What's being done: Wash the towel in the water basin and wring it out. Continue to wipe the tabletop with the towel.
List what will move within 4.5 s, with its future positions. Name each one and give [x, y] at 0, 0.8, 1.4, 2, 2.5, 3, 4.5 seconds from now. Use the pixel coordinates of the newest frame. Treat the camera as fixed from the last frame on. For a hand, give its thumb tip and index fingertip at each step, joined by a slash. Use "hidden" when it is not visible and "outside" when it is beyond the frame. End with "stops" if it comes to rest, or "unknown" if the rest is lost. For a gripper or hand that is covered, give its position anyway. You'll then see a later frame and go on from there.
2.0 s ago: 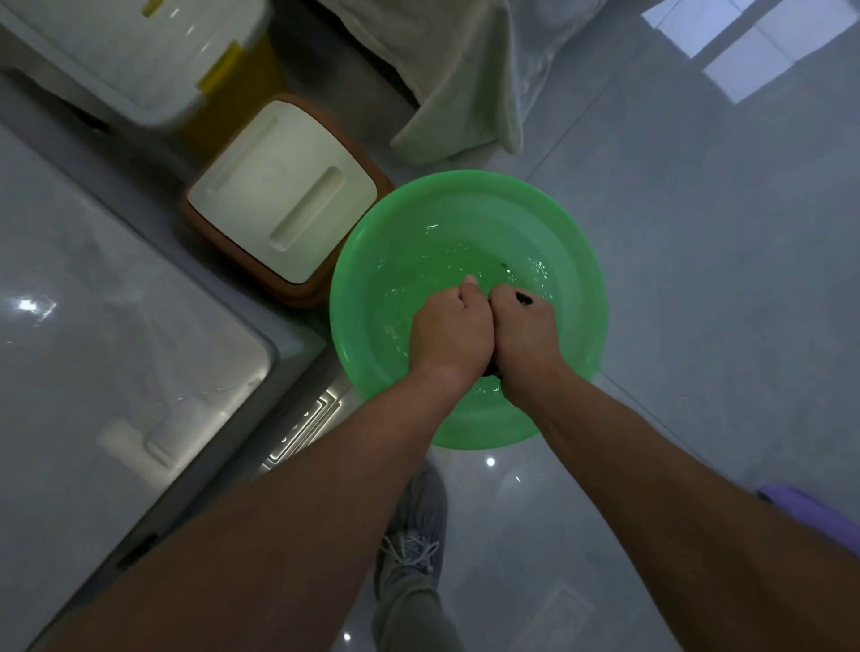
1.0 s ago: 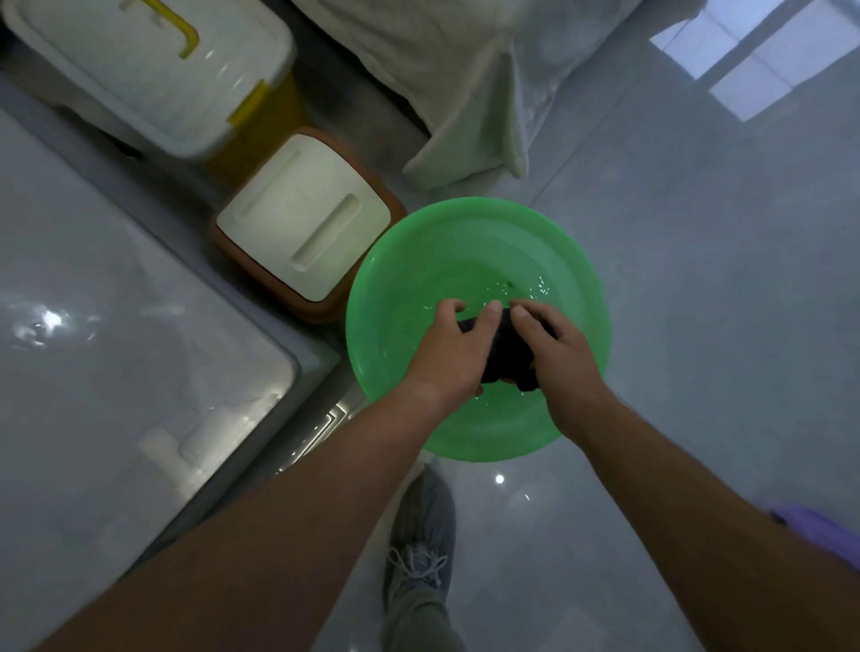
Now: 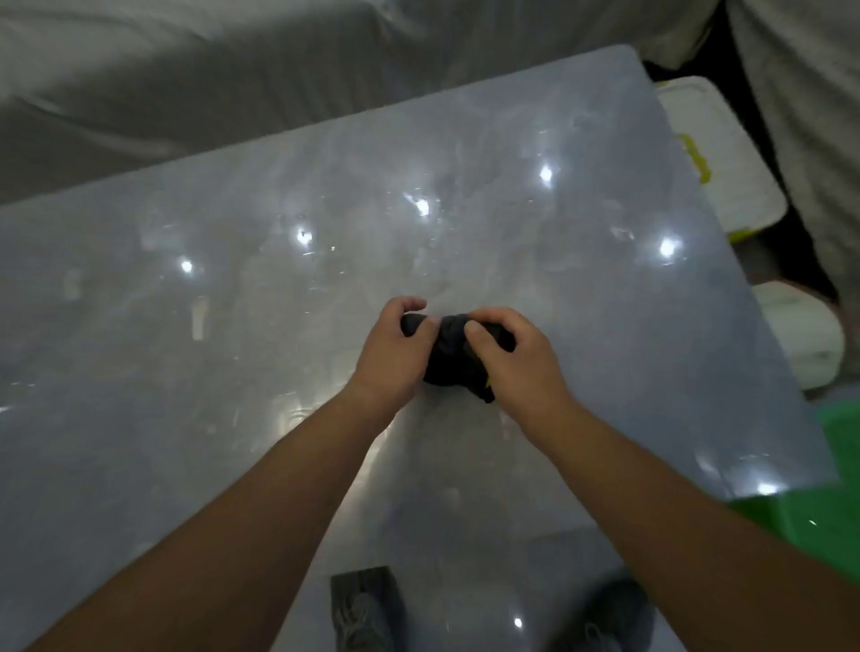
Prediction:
dark towel: [457, 352] [240, 365] [286, 236] [240, 244] [192, 264] [327, 144] [140, 219]
left hand: [434, 315]/[428, 301] [199, 337]/[201, 330] [185, 292]/[178, 270] [144, 276]/[150, 273] [103, 283]/[113, 272] [185, 253]/[191, 234] [58, 371]/[65, 345]
right hand: [471, 325]/[466, 318] [231, 393]/[246, 379] [256, 268]/[269, 225] [231, 274]/[225, 246] [185, 292]/[180, 266] [313, 163]/[333, 134] [128, 239]/[133, 211]

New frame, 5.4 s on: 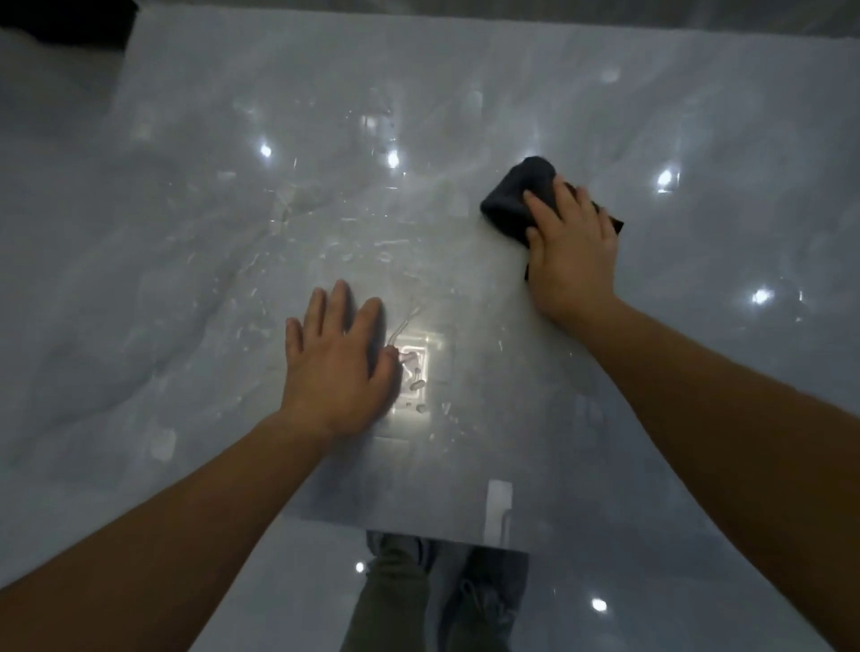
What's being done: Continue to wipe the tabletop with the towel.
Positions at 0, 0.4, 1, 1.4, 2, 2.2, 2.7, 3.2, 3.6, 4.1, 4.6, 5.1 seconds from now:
dark towel: [543, 211] [597, 312] [435, 315] [400, 316] [415, 376] [470, 316] [549, 315] [609, 428] [748, 327] [600, 446] [374, 370] [325, 295]
left hand: [389, 347]/[374, 303] [385, 358]/[371, 304] [307, 349]/[316, 312] [272, 351]/[301, 314] [294, 355]/[302, 312] [301, 350]/[304, 312] [381, 400]/[381, 355] [481, 418]/[472, 375] [518, 401]/[513, 354] [342, 389]/[330, 335] [229, 359]/[245, 324] [193, 329]/[212, 286]
right hand: [533, 226]/[529, 193] [571, 343]/[586, 296] [433, 341]/[425, 309] [400, 336]/[391, 308] [382, 409]/[377, 363] [430, 325]/[446, 276] [503, 320]/[516, 273] [565, 452]/[565, 399] [697, 320]/[716, 276] [551, 463]/[563, 411] [342, 398]/[348, 351] [288, 315]/[298, 272]

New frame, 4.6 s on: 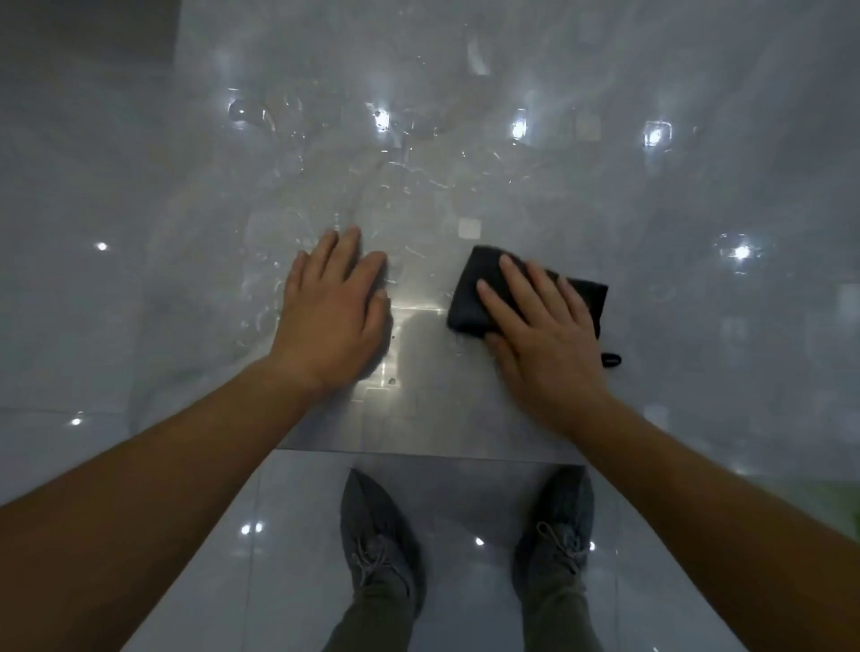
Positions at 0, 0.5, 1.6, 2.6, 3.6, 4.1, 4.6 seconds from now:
dark towel: [524, 298] [464, 222] [487, 107] [445, 25] [503, 8] [525, 27] outside
left hand: [378, 292]/[376, 258] [343, 259]/[343, 216] [364, 92]/[352, 67] [354, 67]/[350, 42] outside outside outside
right hand: [491, 329]/[489, 282] [424, 246]/[427, 200] [460, 141]/[451, 102] [426, 39]/[412, 29] outside [542, 0]/outside outside

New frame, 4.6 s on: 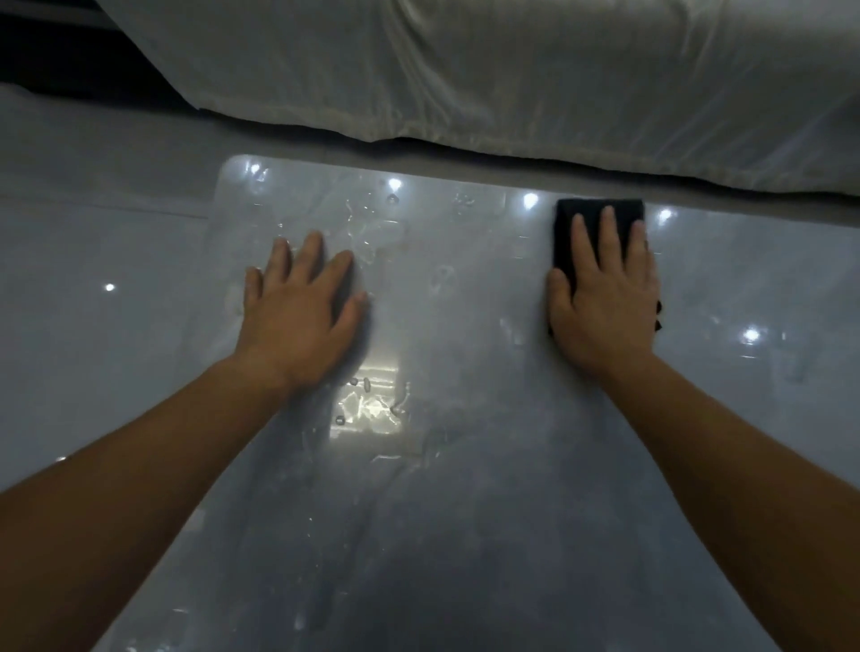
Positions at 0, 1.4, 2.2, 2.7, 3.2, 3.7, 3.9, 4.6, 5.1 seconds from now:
dark towel: [601, 262] [294, 204] [359, 366] [466, 453] [361, 433] [314, 534] [322, 569] [301, 616] outside
left hand: [360, 293]/[346, 258] [286, 369]/[295, 333] [281, 432]/[262, 375] [294, 537]/[287, 476] [240, 582]/[230, 505] [204, 650]/[212, 586] outside/[214, 584] outside/[205, 650] outside
right hand: [556, 270]/[581, 220] [274, 198]/[259, 166] [348, 400]/[319, 350] [454, 479]/[437, 415] [337, 437]/[341, 384] [295, 570]/[285, 498] [305, 607]/[293, 537] outside/[278, 581] outside

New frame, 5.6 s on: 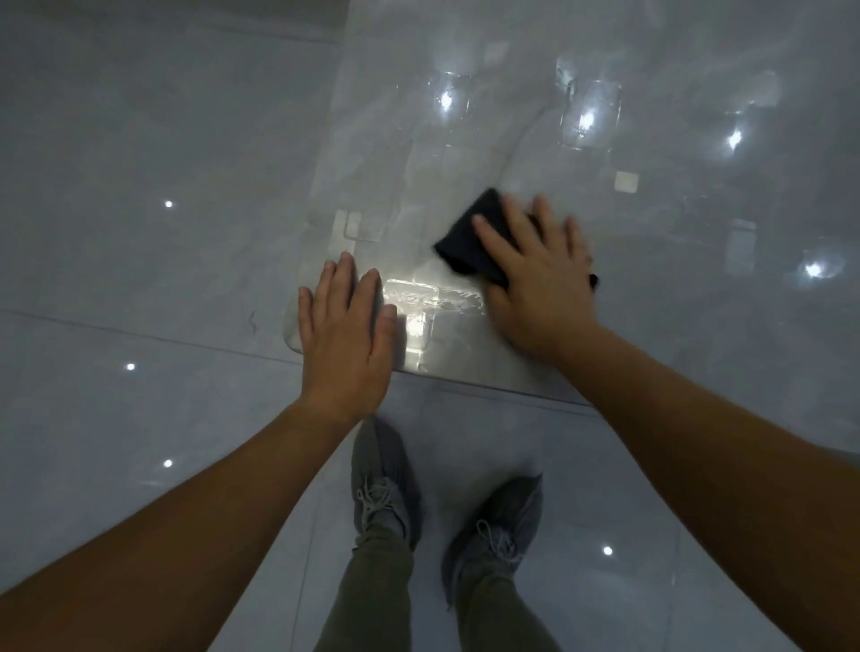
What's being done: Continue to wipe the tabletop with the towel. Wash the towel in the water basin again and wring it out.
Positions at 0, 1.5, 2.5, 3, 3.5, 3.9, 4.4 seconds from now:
dark towel: [504, 249] outside outside outside outside outside outside
left hand: [383, 304]/[370, 271] outside outside outside outside outside outside
right hand: [485, 278]/[479, 221] outside outside outside outside outside outside

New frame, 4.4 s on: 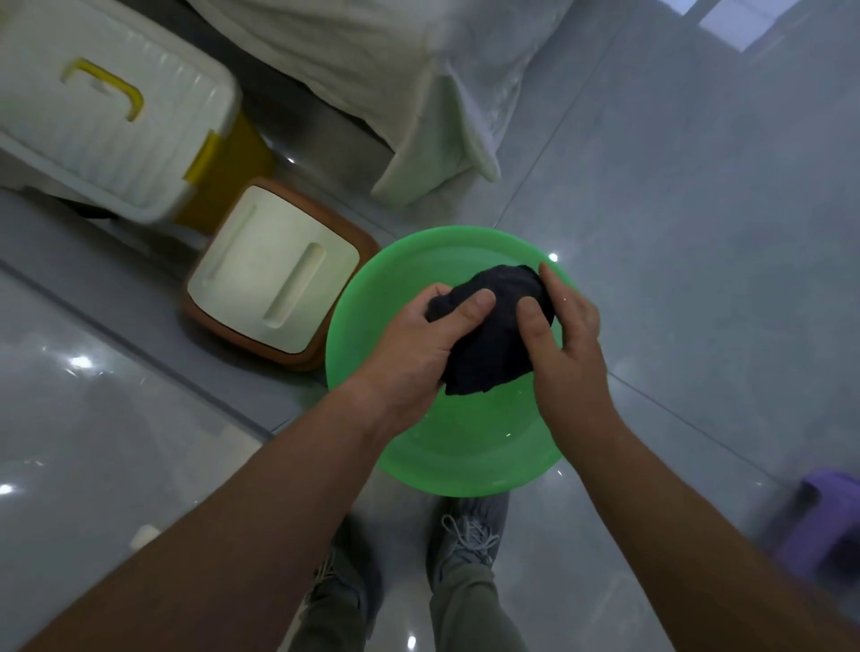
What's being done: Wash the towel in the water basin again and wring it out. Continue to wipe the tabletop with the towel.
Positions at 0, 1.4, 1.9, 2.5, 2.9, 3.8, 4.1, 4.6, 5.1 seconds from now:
dark towel: [489, 331] [465, 366] [467, 368] [457, 370] [465, 377] [335, 316] outside outside outside
left hand: [495, 298]/[481, 308] [441, 320]/[456, 351] [455, 326]/[455, 329] [441, 305]/[450, 346] [441, 343]/[450, 373] [303, 303]/[310, 327] outside outside outside
right hand: [515, 300]/[533, 265] [457, 328]/[460, 347] [471, 317]/[455, 322] [449, 325]/[439, 361] [462, 352]/[470, 369] [342, 259]/[329, 259] outside outside outside

